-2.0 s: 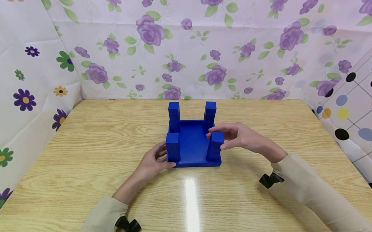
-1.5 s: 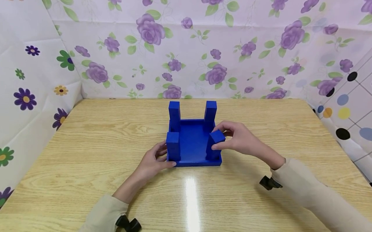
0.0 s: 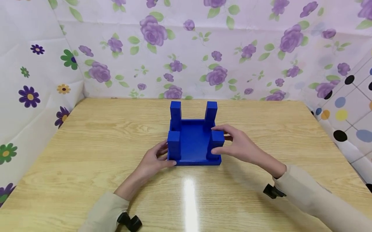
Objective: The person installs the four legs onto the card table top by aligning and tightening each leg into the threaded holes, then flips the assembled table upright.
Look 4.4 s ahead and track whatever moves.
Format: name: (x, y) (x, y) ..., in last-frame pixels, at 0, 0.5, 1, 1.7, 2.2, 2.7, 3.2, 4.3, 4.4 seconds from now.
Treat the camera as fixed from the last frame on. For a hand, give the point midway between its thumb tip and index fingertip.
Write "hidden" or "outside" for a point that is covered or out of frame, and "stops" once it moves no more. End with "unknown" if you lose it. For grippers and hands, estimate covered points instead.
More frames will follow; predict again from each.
blue toy table: (194, 141) (194, 141) (194, 141) (197, 126) (200, 111) (201, 112) (200, 120) stops
blue table leg: (215, 144) (215, 145) (216, 144) (217, 116) (220, 84) (220, 85) (217, 93) stops
left hand: (171, 150) (170, 150) (173, 149) (175, 136) (177, 111) (175, 106) (175, 110) (175, 124) (175, 123)
right hand: (210, 138) (214, 147) (208, 154) (216, 128) (217, 106) (219, 104) (220, 112) (217, 122) (217, 122)

